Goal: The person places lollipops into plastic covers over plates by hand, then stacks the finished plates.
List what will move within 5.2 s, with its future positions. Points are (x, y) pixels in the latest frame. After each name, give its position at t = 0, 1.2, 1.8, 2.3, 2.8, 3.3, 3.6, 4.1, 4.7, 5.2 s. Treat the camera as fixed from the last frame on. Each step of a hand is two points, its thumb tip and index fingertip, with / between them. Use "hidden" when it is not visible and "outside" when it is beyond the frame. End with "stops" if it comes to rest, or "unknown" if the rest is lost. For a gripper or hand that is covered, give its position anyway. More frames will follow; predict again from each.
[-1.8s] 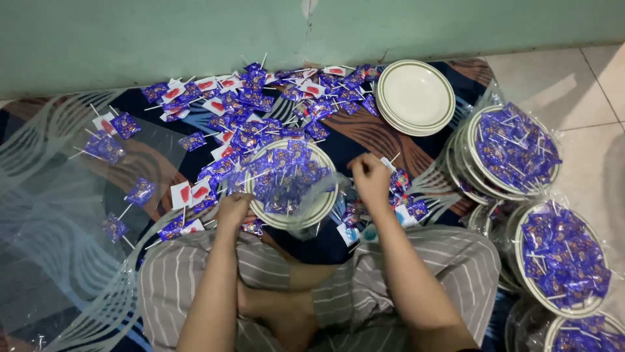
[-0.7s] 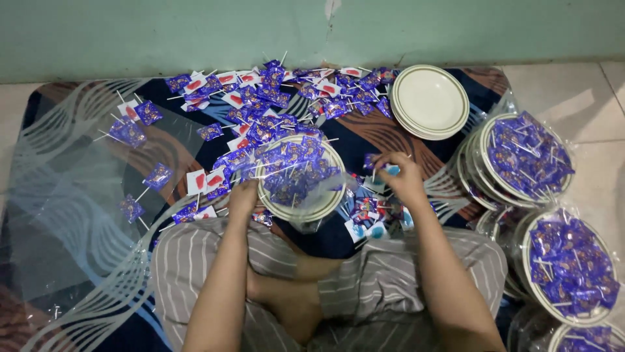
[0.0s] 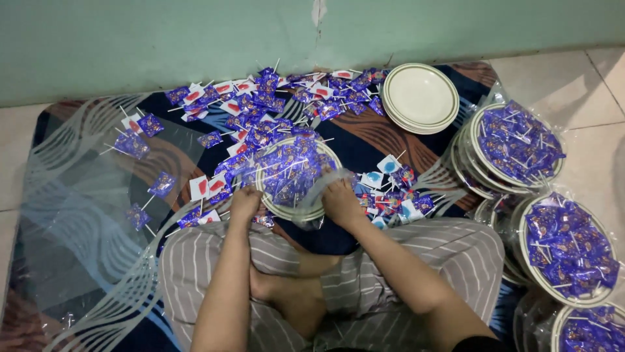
purple wrapped lollipop: hidden hidden (323, 111) (362, 141) (348, 213) (323, 195) (323, 196) hidden hidden hidden
purple wrapped lollipop: hidden hidden hidden hidden hidden hidden hidden hidden (353, 130) (352, 196)
right hand: (317, 196)/(320, 191) (344, 188)/(338, 185) (327, 130)/(322, 109) (353, 154)/(351, 147) (344, 221)/(336, 209) (327, 216)/(325, 203) (323, 218)/(322, 208) (361, 139)/(362, 132) (356, 139)/(359, 130) (354, 201)/(348, 194)

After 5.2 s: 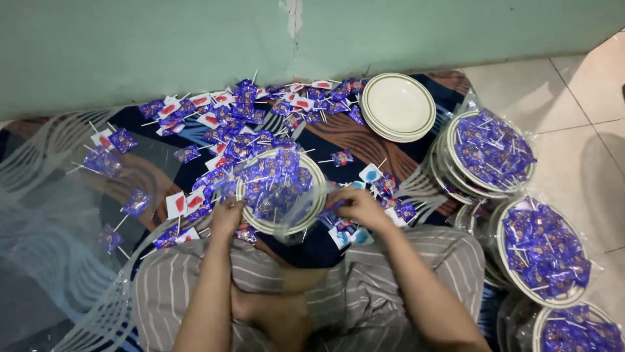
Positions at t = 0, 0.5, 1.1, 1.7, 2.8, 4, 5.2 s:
purple wrapped lollipop: (331, 208) (304, 199) hidden hidden hidden hidden hidden
purple wrapped lollipop: (356, 114) (356, 114) (356, 114) (352, 110) (306, 200) hidden hidden
right hand: (334, 213)/(328, 207) (313, 213)/(309, 199) (342, 168)/(337, 167) (336, 137)/(348, 114) (314, 207)/(312, 203) (329, 152)/(328, 147) (342, 166)/(335, 161)

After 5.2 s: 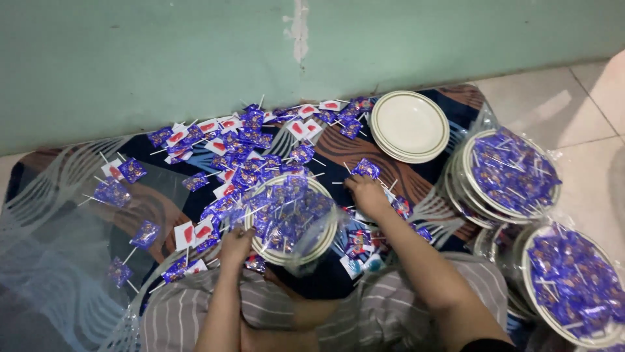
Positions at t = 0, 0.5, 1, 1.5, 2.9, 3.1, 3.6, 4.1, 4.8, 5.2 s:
purple and red wrapped lollipop: (352, 183) (374, 187) (359, 253) (315, 230) hidden hidden hidden hidden hidden hidden
lollipop with red and white wrapper back: hidden (354, 195) (354, 195) (354, 195) (348, 242) (321, 237) (314, 221) hidden hidden hidden
right hand: (353, 191)/(346, 185) (369, 189)/(376, 179) (360, 245)/(350, 246) (312, 246)/(317, 241) (353, 233)/(349, 230) (318, 234)/(317, 229) (304, 241)/(310, 233) (311, 250)/(314, 239) (375, 184)/(380, 164) (372, 180)/(376, 173)

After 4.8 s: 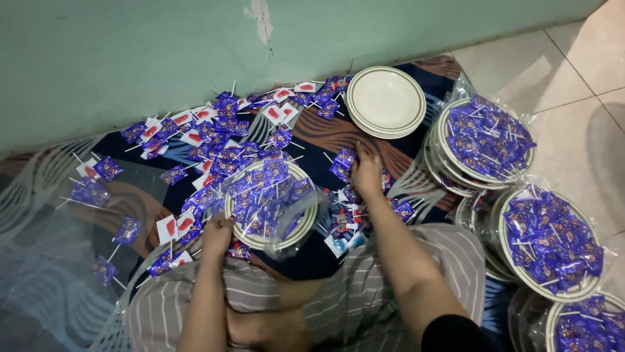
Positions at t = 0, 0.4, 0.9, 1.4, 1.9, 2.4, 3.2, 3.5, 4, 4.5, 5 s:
purple wrapped lollipop: (347, 156) (348, 154) (299, 220) (295, 207) (290, 200) hidden hidden hidden hidden hidden hidden
lollipop with red and white wrapper back: hidden hidden (339, 158) (339, 158) (339, 158) (339, 158) (353, 173) (304, 221) (281, 204) hidden hidden
right hand: (354, 163)/(358, 143) (351, 159)/(354, 152) (303, 231)/(298, 217) (291, 222)/(289, 206) (284, 227)/(294, 220) (335, 205)/(329, 203) (351, 172)/(347, 169) (303, 221)/(300, 215) (283, 224)/(276, 205) (318, 225)/(313, 224) (344, 170)/(348, 158)

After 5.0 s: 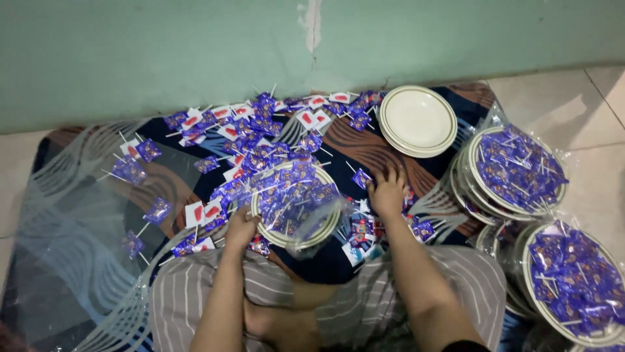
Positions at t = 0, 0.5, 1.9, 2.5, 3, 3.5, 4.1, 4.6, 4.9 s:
purple wrapped lollipop: (361, 178) (346, 193) (325, 220) hidden hidden hidden hidden hidden hidden
right hand: (368, 183)/(374, 172) (354, 196)/(354, 186) (327, 232)/(328, 214) (309, 216)/(311, 187) (309, 224)/(313, 216) (383, 196)/(376, 191) (351, 197)/(345, 194) (354, 189)/(353, 185) (352, 154)/(357, 142)

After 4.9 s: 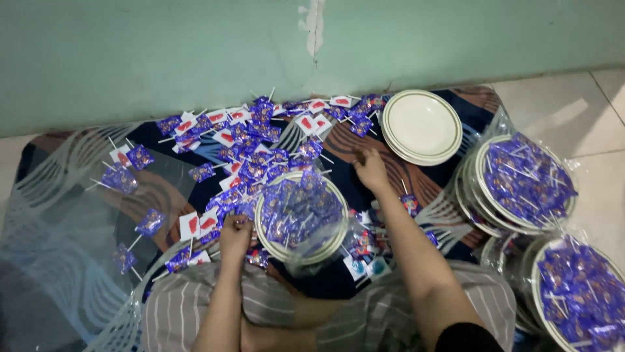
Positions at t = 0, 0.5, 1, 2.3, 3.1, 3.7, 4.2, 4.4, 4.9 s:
purple wrapped lollipop: (361, 126) (350, 147) (370, 182) hidden hidden hidden hidden hidden hidden
purple wrapped lollipop: (311, 149) (311, 149) (311, 149) (311, 149) (319, 149) (366, 210) (330, 227) (319, 234) hidden
left hand: (251, 223)/(245, 219) (248, 221)/(245, 219) (252, 223)/(247, 219) (256, 226)/(256, 224) (255, 218)/(255, 221) (260, 222)/(259, 221) (262, 227)/(261, 223) (264, 227)/(262, 223) (261, 222)/(261, 221)
right hand: (352, 160)/(358, 148) (347, 165)/(345, 151) (367, 186)/(369, 177) (343, 241)/(337, 237) (329, 159)/(333, 150) (372, 215)/(373, 192) (326, 236)/(327, 222) (316, 242)/(321, 229) (353, 230)/(352, 229)

